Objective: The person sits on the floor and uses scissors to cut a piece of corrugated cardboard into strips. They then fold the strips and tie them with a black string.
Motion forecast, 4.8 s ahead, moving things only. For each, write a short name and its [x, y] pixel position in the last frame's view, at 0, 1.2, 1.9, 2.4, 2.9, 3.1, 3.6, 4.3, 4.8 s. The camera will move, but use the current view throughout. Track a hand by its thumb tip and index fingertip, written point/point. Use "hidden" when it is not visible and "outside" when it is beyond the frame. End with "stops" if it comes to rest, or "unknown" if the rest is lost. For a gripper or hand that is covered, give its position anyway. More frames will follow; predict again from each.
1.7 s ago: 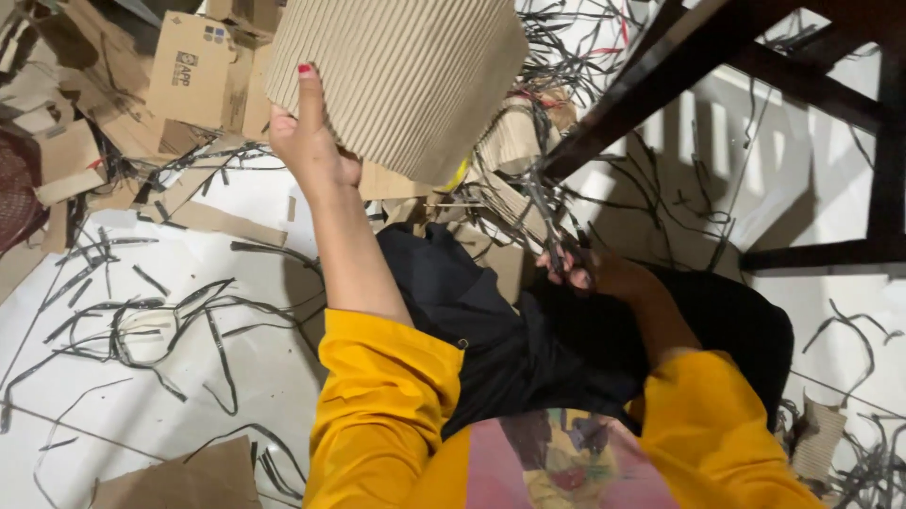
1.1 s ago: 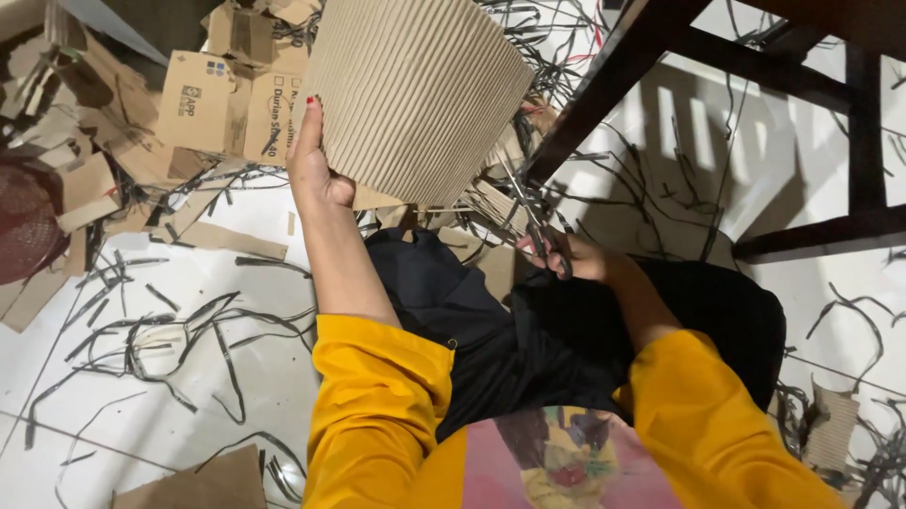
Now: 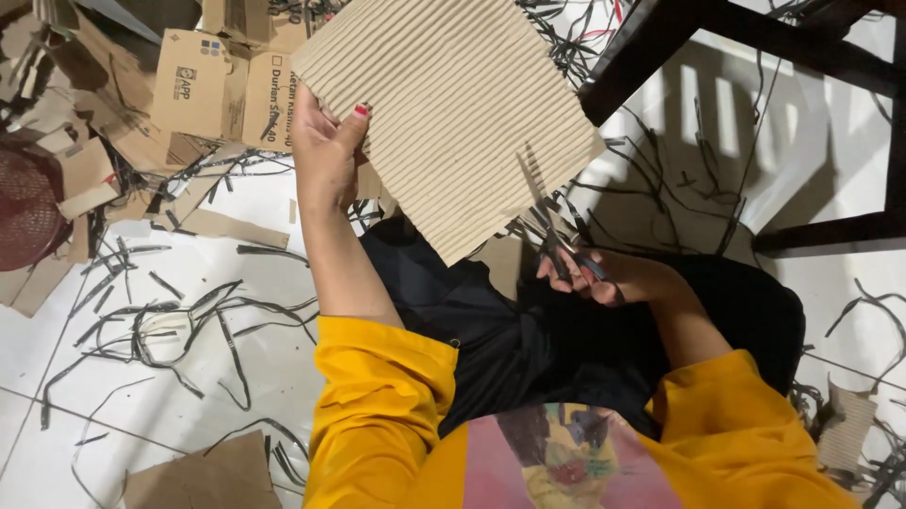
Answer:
black-handled scissors: [549, 230] [543, 237] [539, 234] [548, 228] [538, 225] [537, 229] [538, 217] [532, 232] [523, 213]
corrugated cardboard sheet: [446, 113] [446, 112] [440, 107] [457, 111] [457, 112] [458, 113] [480, 120] [473, 131] [473, 132]
left hand: [366, 106]/[335, 62] [368, 102]/[330, 51] [370, 102]/[338, 59] [384, 108]/[365, 75] [385, 107]/[368, 76] [391, 108]/[372, 90] [415, 114]/[400, 76] [394, 90]/[365, 56] [421, 97]/[395, 57]
right hand: [599, 292]/[539, 276] [573, 291]/[544, 276] [564, 286]/[553, 279] [545, 243]/[543, 263] [545, 266]/[540, 264] [546, 257]/[544, 257] [536, 247]/[544, 273] [530, 272]/[538, 273] [524, 245]/[512, 248]

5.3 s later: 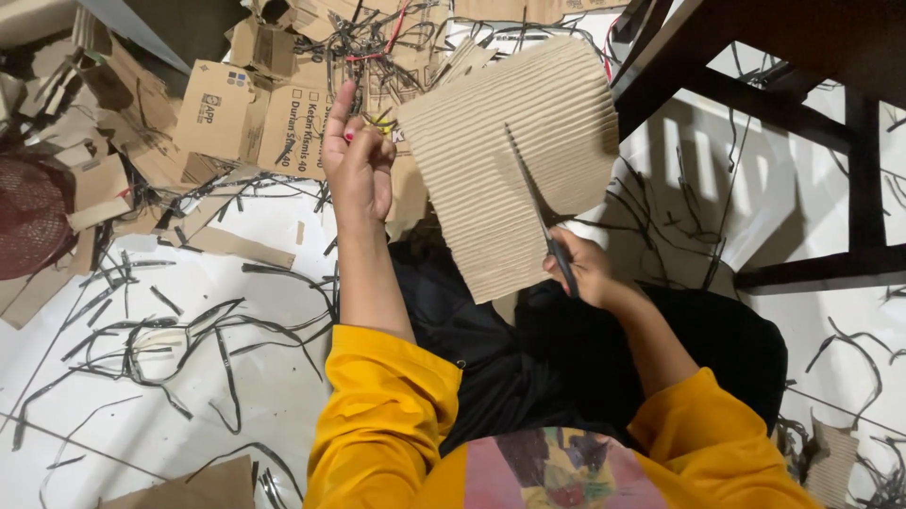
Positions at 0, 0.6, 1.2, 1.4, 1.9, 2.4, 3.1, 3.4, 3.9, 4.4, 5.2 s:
black-handled scissors: [544, 223] [549, 210] [553, 206] [549, 205] [543, 214] [535, 203] [527, 190] [526, 185] [520, 195] [524, 172] [529, 160]
corrugated cardboard sheet: [503, 158] [512, 142] [514, 142] [513, 141] [502, 132] [497, 134] [490, 98] [491, 103] [481, 111] [490, 105] [503, 121]
left hand: [381, 133]/[349, 85] [399, 153]/[359, 94] [402, 134]/[344, 89] [391, 143]/[370, 102] [452, 108]/[413, 72] [453, 112]/[393, 68] [413, 95]/[374, 69] [430, 95]/[398, 68] [439, 100]/[402, 70] [436, 113]/[416, 91] [458, 112]/[443, 97]
right hand: [546, 260]/[543, 247] [554, 249]/[547, 242] [555, 251]/[547, 232] [549, 251]/[546, 235] [549, 250]/[537, 248] [535, 229]/[534, 246] [525, 229]/[526, 207] [514, 225]/[514, 209] [506, 225]/[517, 231] [499, 209]/[517, 218] [509, 200]/[517, 215]

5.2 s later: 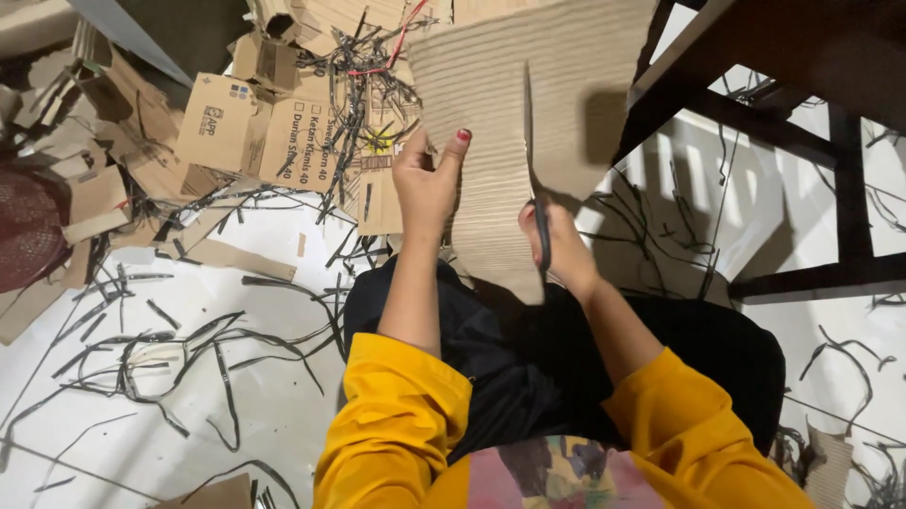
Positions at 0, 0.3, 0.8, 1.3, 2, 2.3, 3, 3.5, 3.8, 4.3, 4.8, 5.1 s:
black-handled scissors: [534, 177] [527, 170] [495, 135] [411, 116] [482, 209] [444, 223] [452, 228] [457, 231] stops
corrugated cardboard sheet: [510, 139] [500, 136] [463, 125] [379, 124] [279, 126] [319, 109] [409, 122] [324, 97] [317, 91] [445, 87] [510, 100] [529, 116]
long curved corrugated cardboard strip: hidden hidden hidden hidden [439, 150] [439, 150] [503, 173] [408, 160] [391, 161] stops
left hand: [465, 130]/[450, 115] [456, 135]/[446, 124] [435, 126]/[433, 129] [353, 134]/[350, 131] [281, 139]/[259, 138] [333, 139]/[314, 138] [407, 149]/[387, 145] [343, 137]/[326, 141] [338, 140]/[335, 156] [462, 123]/[452, 157] [509, 133]/[498, 136] [527, 143]/[516, 140]
right hand: [514, 216]/[521, 230] [509, 203]/[518, 222] [475, 170]/[493, 197] [407, 132]/[429, 175] [451, 252]/[477, 249] [475, 252]/[481, 229] [500, 232]/[531, 217] [418, 232]/[433, 224] [438, 254]/[438, 231] [557, 241]/[560, 238] [615, 246]/[629, 233] [528, 272]/[567, 215]

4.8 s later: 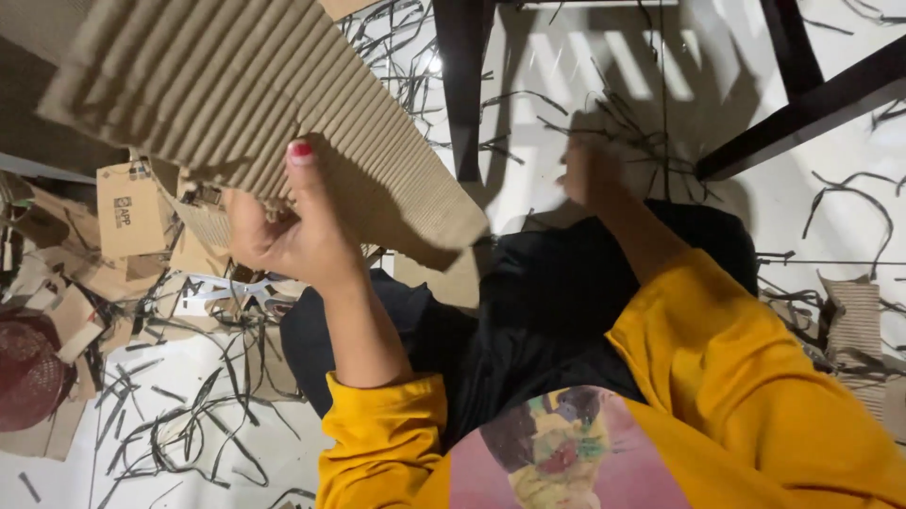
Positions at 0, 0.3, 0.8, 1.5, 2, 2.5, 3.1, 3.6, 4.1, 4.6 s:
corrugated cardboard sheet: [283, 120] [340, 115] [422, 97] [470, 86] [490, 123] [502, 139] [507, 140] [508, 121] stops
left hand: [299, 153]/[295, 158] [350, 142]/[341, 143] [477, 141]/[406, 111] [455, 111]/[405, 55] [454, 138]/[427, 103] [530, 161]/[415, 122] [492, 159]/[443, 104] [501, 151]/[468, 107] [508, 217]/[433, 167] [469, 224]/[434, 193]
right hand: [559, 175]/[570, 156] [459, 245]/[475, 174] [466, 186]/[481, 156] [479, 131]/[486, 101] [486, 153]/[488, 147] [501, 191]/[507, 181] [478, 152]/[567, 99] [462, 98]/[525, 71] [465, 92]/[525, 55] [458, 91]/[512, 57]

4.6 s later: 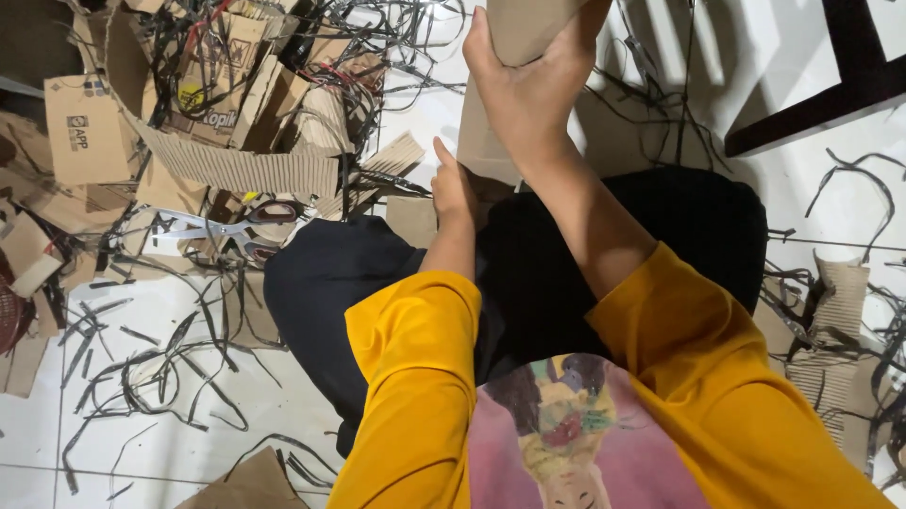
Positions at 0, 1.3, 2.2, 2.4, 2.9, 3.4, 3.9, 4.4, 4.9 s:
corrugated cardboard sheet: [521, 64] [526, 71] [523, 61] [518, 65] [511, 86] [518, 77] stops
left hand: [467, 177]/[433, 139] [516, 159]/[440, 128] [506, 168]/[456, 141] [509, 182]/[446, 153] [492, 168]/[446, 157] [505, 176]/[453, 156] [513, 182]/[447, 158] [511, 196]/[451, 154] [455, 188]/[429, 133]
right hand: [481, 9]/outside [479, 22]/outside [469, 3]/outside [462, 11]/outside [473, 98]/[549, 76] [464, 85]/[558, 49] [477, 96]/[551, 60] [477, 56]/[561, 23] [472, 70]/[574, 31]

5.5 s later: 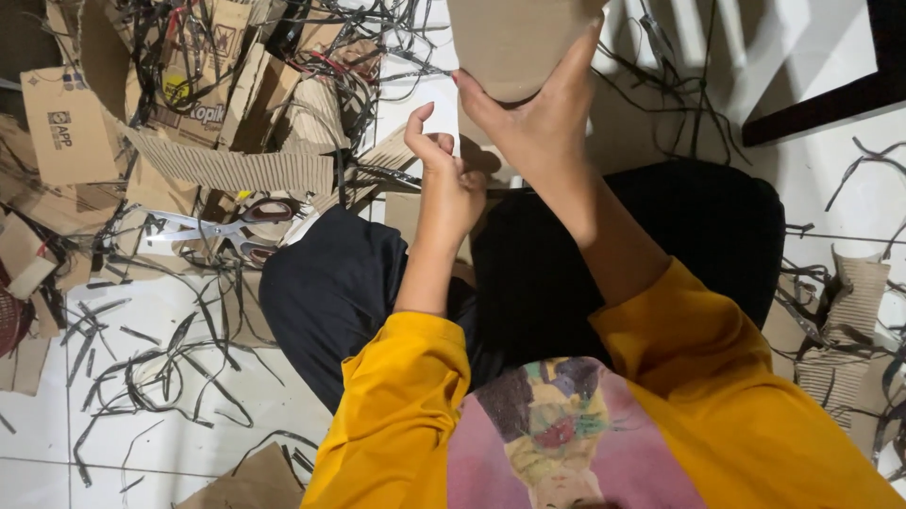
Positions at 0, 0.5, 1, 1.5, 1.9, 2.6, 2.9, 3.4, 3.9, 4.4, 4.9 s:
corrugated cardboard sheet: [517, 71] [510, 67] [508, 68] [515, 74] [530, 74] [470, 92] [440, 105] [466, 83] [499, 61] [513, 49] [507, 53]
thin black string: hidden hidden hidden hidden hidden hidden hidden [635, 87] [656, 89] [594, 66] [575, 64]
left hand: [475, 167]/[439, 108] [458, 175]/[427, 100] [454, 169]/[431, 99] [477, 170]/[448, 115] [524, 149]/[459, 113] [551, 164]/[447, 103] [523, 154]/[437, 109] [524, 148]/[428, 121] [537, 145]/[451, 100] [520, 134]/[464, 80] [523, 137]/[454, 74]
right hand: [457, 75]/[577, 5] [456, 81]/[569, 5] [458, 81]/[554, 17] [461, 78]/[550, 18] [474, 79]/[579, 9] [611, 158]/[622, 146] [620, 118]/[627, 120] [620, 100]/[614, 92] [643, 111]/[645, 94] [581, 64]/[582, 55] [561, 70]/[556, 61]

